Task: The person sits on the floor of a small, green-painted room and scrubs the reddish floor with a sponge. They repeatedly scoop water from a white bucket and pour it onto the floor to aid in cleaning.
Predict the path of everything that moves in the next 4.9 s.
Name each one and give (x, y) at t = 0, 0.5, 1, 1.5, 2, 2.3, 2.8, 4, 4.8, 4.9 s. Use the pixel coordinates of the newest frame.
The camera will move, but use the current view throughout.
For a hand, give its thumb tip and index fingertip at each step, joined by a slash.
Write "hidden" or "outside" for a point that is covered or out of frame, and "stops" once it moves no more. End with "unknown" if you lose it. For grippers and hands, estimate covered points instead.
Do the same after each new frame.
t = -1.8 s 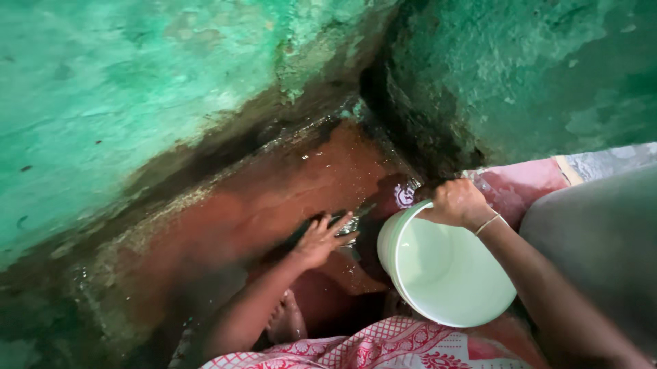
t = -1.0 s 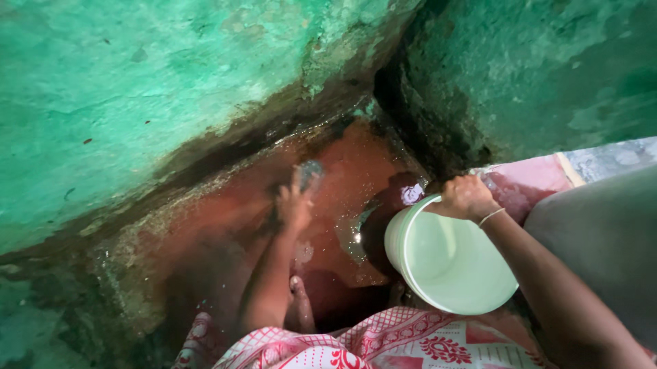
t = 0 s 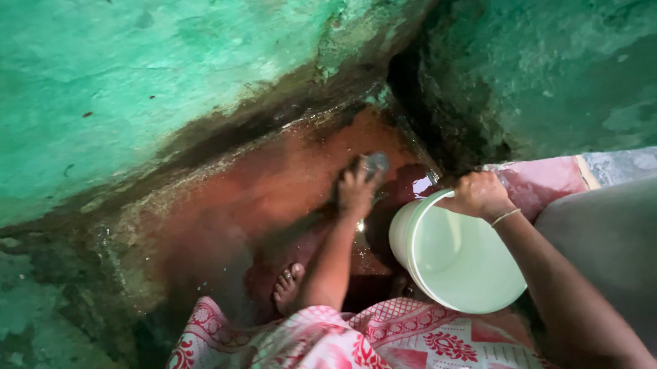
dark grey scrubber: (373, 167) (272, 160) (293, 154) (353, 171) (388, 192) (298, 135) (334, 143) (345, 137) (369, 143) (392, 173)
left hand: (362, 185)/(368, 166) (291, 174)/(272, 156) (313, 180)/(306, 151) (344, 195)/(360, 169) (363, 210)/(394, 188) (316, 166)/(312, 134) (337, 170)/(340, 142) (343, 165)/(355, 140) (363, 172)/(378, 146) (375, 197)/(402, 176)

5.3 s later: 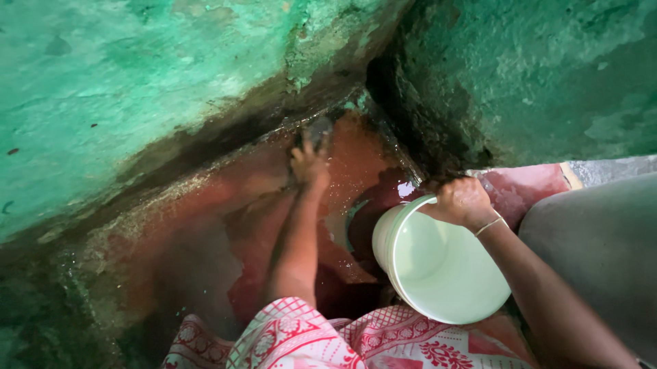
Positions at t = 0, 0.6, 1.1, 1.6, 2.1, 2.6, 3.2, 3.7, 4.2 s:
dark grey scrubber: (317, 135) (224, 175) (306, 191) (355, 203) (227, 195) (248, 167) (301, 160) (368, 183) (369, 189)
left hand: (321, 163)/(328, 132) (254, 198)/(240, 170) (308, 215)/(306, 187) (343, 228)/(360, 201) (259, 198)/(243, 172) (267, 185)/(258, 160) (307, 185)/(307, 156) (356, 205)/(373, 180) (355, 210)/(371, 200)
right hand: (419, 207)/(444, 204) (411, 204)/(441, 201) (409, 208)/(439, 201) (413, 206)/(440, 199) (413, 208)/(435, 196) (414, 211)/(444, 203) (414, 211)/(440, 202) (415, 211)/(441, 206) (416, 210)/(429, 195)

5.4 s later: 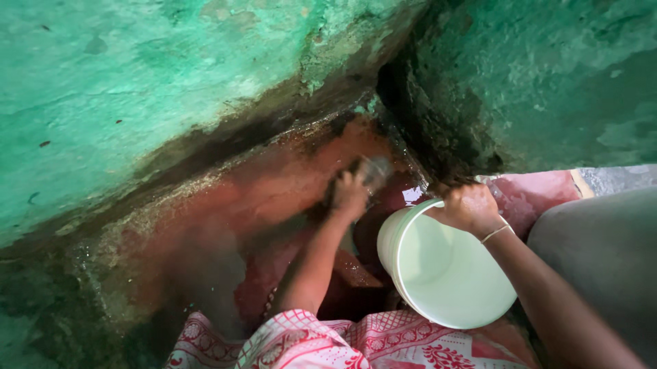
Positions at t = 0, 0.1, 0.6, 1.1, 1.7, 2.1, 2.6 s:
dark grey scrubber: (374, 172) (387, 194) (389, 174) (360, 135) (362, 134) (314, 155) (327, 166)
left hand: (362, 201)/(383, 178) (359, 212)/(390, 198) (372, 202)/(395, 181) (356, 169)/(367, 140) (359, 167)/(371, 138) (321, 181)/(320, 152) (338, 176)/(323, 165)
right hand: (424, 210)/(443, 201) (425, 210)/(445, 201) (428, 209)/(434, 187) (430, 209)/(434, 184) (429, 210)/(436, 188) stops

